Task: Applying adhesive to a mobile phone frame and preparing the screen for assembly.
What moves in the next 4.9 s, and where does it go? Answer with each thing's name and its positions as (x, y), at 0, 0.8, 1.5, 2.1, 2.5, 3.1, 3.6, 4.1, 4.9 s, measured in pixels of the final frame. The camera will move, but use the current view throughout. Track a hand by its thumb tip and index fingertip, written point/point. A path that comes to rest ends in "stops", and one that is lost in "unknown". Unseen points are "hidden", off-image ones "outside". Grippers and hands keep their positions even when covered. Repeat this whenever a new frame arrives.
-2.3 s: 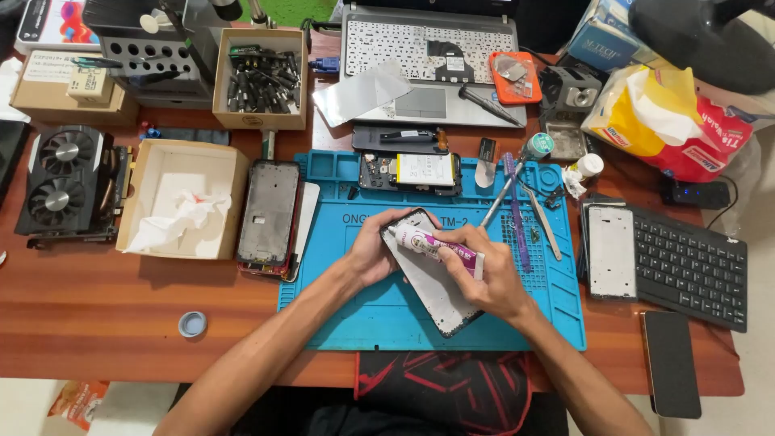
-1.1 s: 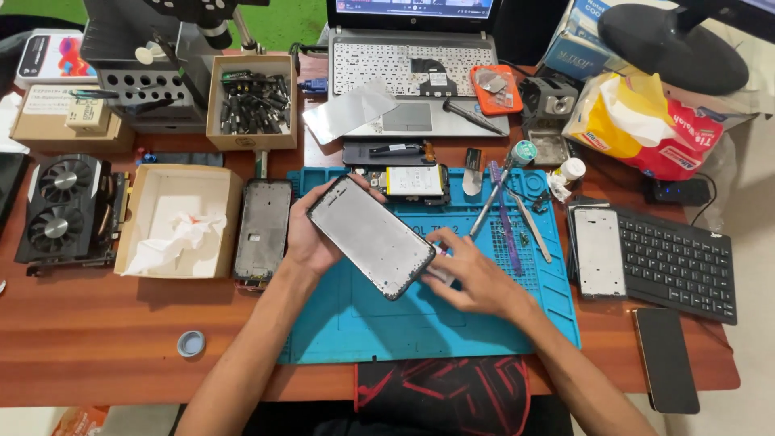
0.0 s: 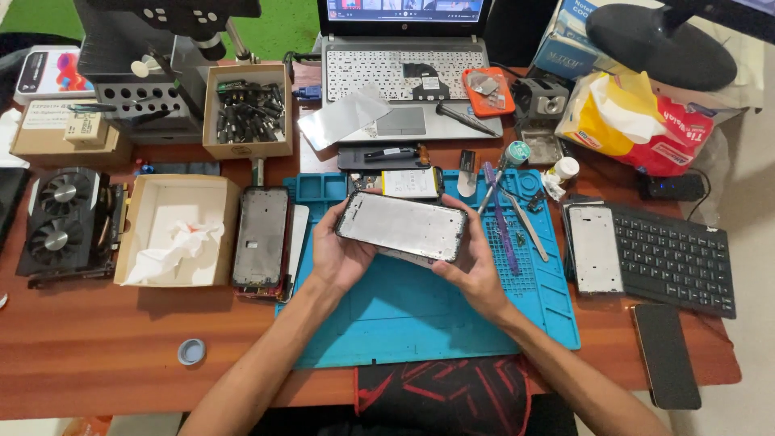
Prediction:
phone frame with silver plate and black rim: (401, 226) (428, 283) (437, 291) (365, 198) (341, 171) (358, 181) (359, 182) (361, 185) (367, 187)
phone screen panel with orange flex cable: (381, 156) (381, 156) (381, 156) (381, 156) (381, 156) (399, 153) (406, 159) (453, 159) (468, 164)
left hand: (349, 198)/(372, 191) (407, 226)/(445, 269) (406, 259)/(462, 305) (333, 191)/(381, 186) (312, 175)/(345, 155) (330, 184)/(348, 160) (328, 184)/(349, 160) (328, 186)/(353, 159) (337, 187)/(355, 160)
right hand: (428, 263)/(448, 195) (503, 294)/(442, 220) (505, 284)/(442, 227) (460, 218)/(458, 219) (436, 174)/(437, 174) (415, 151)/(431, 135) (438, 161)/(434, 154) (470, 209)/(463, 168) (482, 218)/(473, 157)

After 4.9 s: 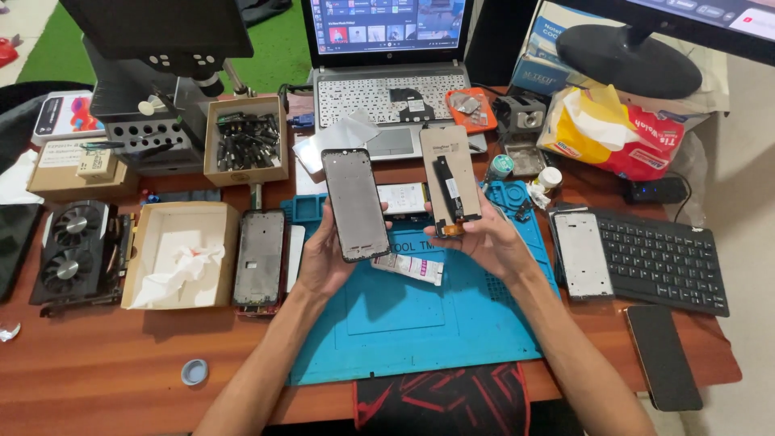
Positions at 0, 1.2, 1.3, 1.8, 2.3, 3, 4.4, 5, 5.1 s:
phone frame with silver plate and black rim: (356, 205) (353, 205) (353, 206) (355, 205) (360, 205) (395, 232) (391, 272) stops
phone screen panel with orange flex cable: (449, 178) (442, 185) (445, 184) (443, 198) (441, 187) (440, 188) (402, 224) stops
left hand: (327, 205)/(344, 180) (326, 205)/(344, 181) (327, 206)/(344, 180) (328, 206)/(347, 180) (333, 206)/(351, 180) (381, 225)/(386, 206) (396, 246)/(408, 232) stops
right hand: (464, 228)/(455, 172) (482, 184)/(437, 196) (487, 183)/(440, 194) (478, 195)/(438, 209) (489, 187)/(445, 186) (481, 184)/(448, 184) (415, 220)/(421, 238) (428, 228)/(424, 233) (429, 225)/(423, 233)

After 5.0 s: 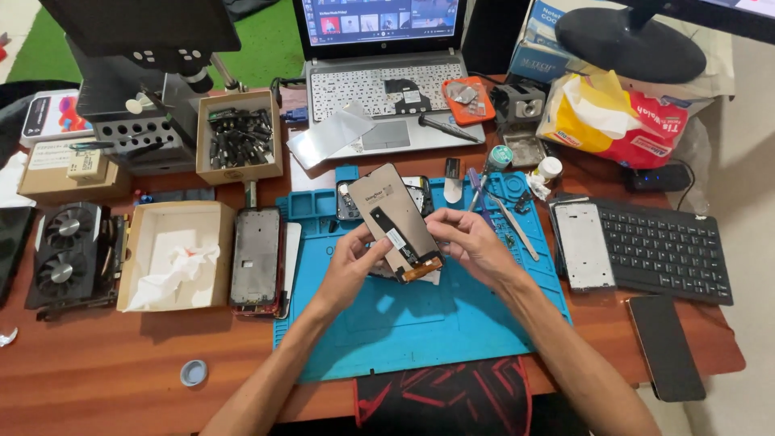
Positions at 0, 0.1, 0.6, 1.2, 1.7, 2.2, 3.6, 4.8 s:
phone screen panel with orange flex cable: (395, 223) (395, 224) (397, 224) (396, 222) (397, 222) (395, 222) (416, 261) (391, 306)
left hand: (393, 239)/(400, 224) (393, 239)/(399, 225) (396, 240)/(403, 224) (399, 240)/(404, 223) (401, 244)/(408, 225) (396, 246)/(405, 225) (413, 271)/(416, 270) (402, 260)/(404, 261)
right hand: (425, 223)/(421, 228) (426, 220)/(420, 228) (426, 231)/(424, 234) (426, 223)/(425, 231) (429, 223)/(430, 231) (442, 219)/(440, 230) (435, 221)/(432, 220) (423, 258)/(423, 256)

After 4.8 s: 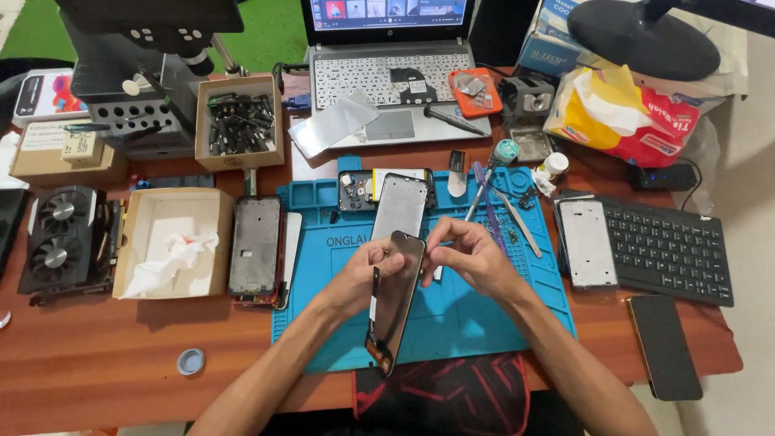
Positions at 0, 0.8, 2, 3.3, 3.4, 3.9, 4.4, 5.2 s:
phone screen panel with orange flex cable: (394, 300) (398, 284) (401, 286) (399, 293) (400, 294) (398, 293) (399, 293) (405, 309)
left hand: (406, 254)/(407, 255) (420, 248)/(410, 252) (417, 248)/(400, 264) (419, 255)/(406, 266) (417, 257)/(407, 265) (417, 257)/(408, 264) (418, 255)/(405, 266) (432, 279)/(414, 290)
right hand: (428, 253)/(427, 251) (422, 236)/(424, 236) (425, 248)/(421, 238) (442, 219)/(427, 205) (431, 225)/(424, 222) (434, 224)/(438, 223) (421, 236)/(417, 244) (410, 249)/(439, 260)

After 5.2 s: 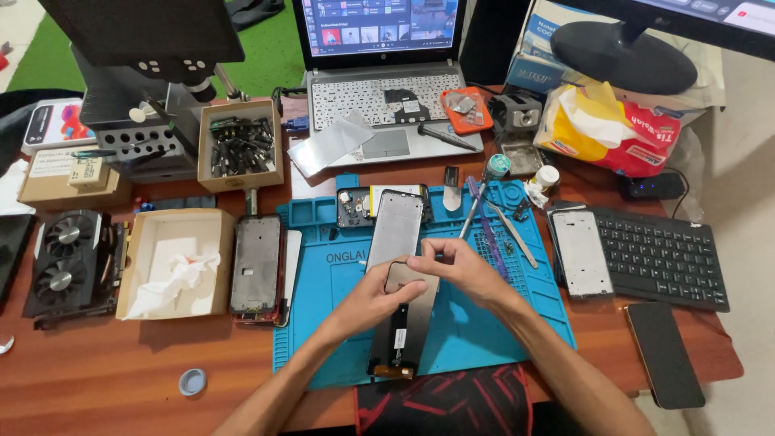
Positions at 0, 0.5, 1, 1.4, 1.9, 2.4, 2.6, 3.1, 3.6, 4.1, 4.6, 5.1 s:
phone screen panel with orange flex cable: (403, 321) (405, 326) (411, 223) (361, 242) (369, 250) stops
left hand: (428, 290)/(411, 302) (432, 293)/(419, 296) (332, 221)/(385, 213) (401, 253)/(396, 229) (413, 264)/(421, 258) (415, 262)/(419, 269) (415, 260)/(418, 268) (409, 260)/(416, 267) (406, 266)/(412, 266) (417, 261)/(418, 261) (414, 267)/(409, 249) (416, 266)/(410, 244)
right hand: (406, 262)/(435, 272) (403, 269)/(408, 271) (456, 206)/(448, 189) (422, 238)/(415, 231) (420, 243)/(427, 256) (419, 244)/(425, 256) (424, 247)/(426, 255) (429, 251)/(427, 257) (436, 233)/(433, 246) (423, 251)/(422, 254) (409, 251)/(421, 264) (408, 250)/(413, 262)

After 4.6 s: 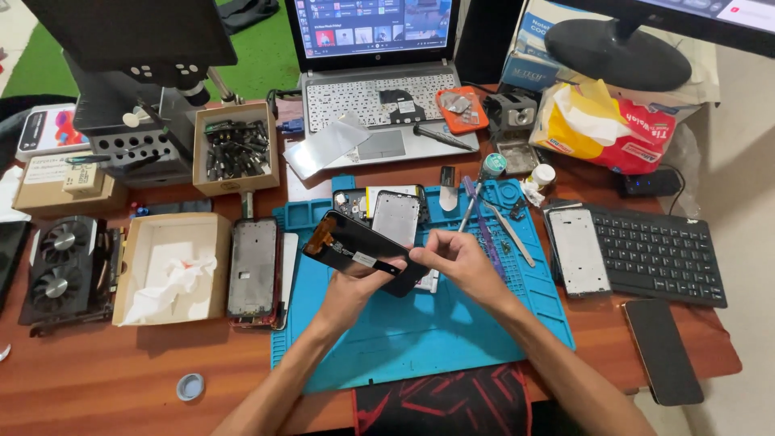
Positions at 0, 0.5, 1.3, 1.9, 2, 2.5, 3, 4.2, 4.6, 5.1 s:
phone screen panel with orange flex cable: (366, 253) (368, 252) (401, 276) (401, 284) (401, 284) (383, 290) (391, 305) (378, 235) (381, 243) (406, 270)
left hand: (410, 268)/(405, 250) (412, 268)/(406, 245) (412, 269)/(410, 256) (413, 270)/(415, 262) (414, 272)/(414, 262) (409, 280)/(398, 291) (414, 298)/(393, 310) (355, 228)/(346, 205) (370, 238)/(355, 204) (397, 264)/(393, 223)
right hand: (405, 252)/(417, 265) (404, 251)/(409, 264) (414, 257)/(416, 252) (418, 255)/(411, 259) (418, 256)/(411, 258) (415, 261)/(411, 264) (422, 261)/(415, 258) (417, 256)/(412, 228) (422, 250)/(412, 234) (409, 253)/(419, 262)

